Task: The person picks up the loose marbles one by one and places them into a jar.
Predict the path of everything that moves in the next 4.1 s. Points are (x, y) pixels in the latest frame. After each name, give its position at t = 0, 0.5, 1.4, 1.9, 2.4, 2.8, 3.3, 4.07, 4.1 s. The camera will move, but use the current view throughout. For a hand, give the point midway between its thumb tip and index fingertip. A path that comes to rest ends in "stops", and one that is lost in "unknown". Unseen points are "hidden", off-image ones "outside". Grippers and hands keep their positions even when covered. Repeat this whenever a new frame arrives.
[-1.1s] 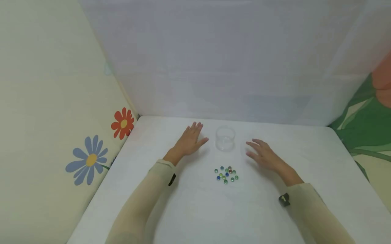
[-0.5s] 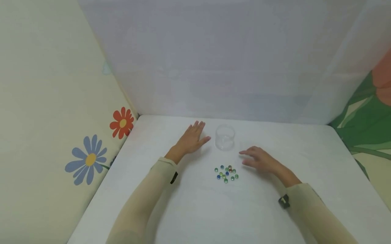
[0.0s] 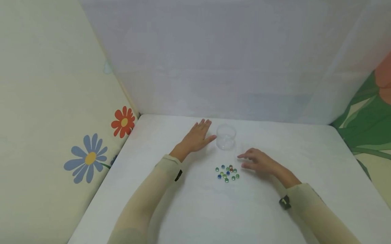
right hand: (233, 162) (231, 165) (229, 170) stops

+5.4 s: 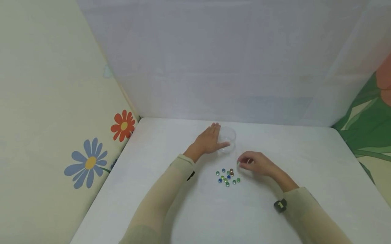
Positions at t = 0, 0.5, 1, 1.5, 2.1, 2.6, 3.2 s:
clear green glass marble: (238, 163) (238, 159) (237, 156) (236, 154) (236, 149) (237, 144) (233, 137)
right hand: (232, 164) (232, 160) (230, 158) (229, 155) (229, 150) (229, 144) (226, 137)

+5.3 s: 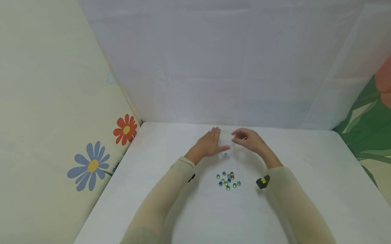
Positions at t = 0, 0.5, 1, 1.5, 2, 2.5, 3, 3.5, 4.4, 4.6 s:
right hand: (226, 137) (226, 140) (227, 146) (229, 153) (231, 157) (232, 161) (232, 167) (232, 171) (231, 178) (231, 179)

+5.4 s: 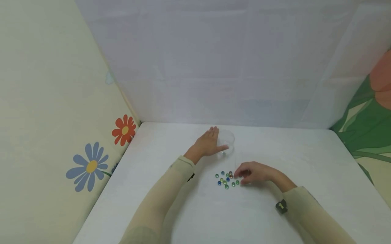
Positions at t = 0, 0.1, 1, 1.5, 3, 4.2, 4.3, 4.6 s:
light green glass marble: (237, 182) (237, 182) (237, 182) (238, 182) (237, 176) (238, 160) (238, 158) (238, 156)
right hand: (231, 180) (231, 180) (231, 182) (232, 183) (231, 178) (231, 161) (231, 160) (231, 157)

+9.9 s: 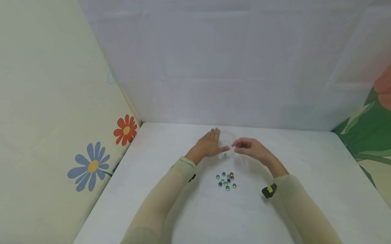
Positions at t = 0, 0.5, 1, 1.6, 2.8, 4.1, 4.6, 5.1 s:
right hand: (227, 147) (228, 158) (227, 160) (226, 166) (224, 172) (225, 174) (225, 174) (226, 171)

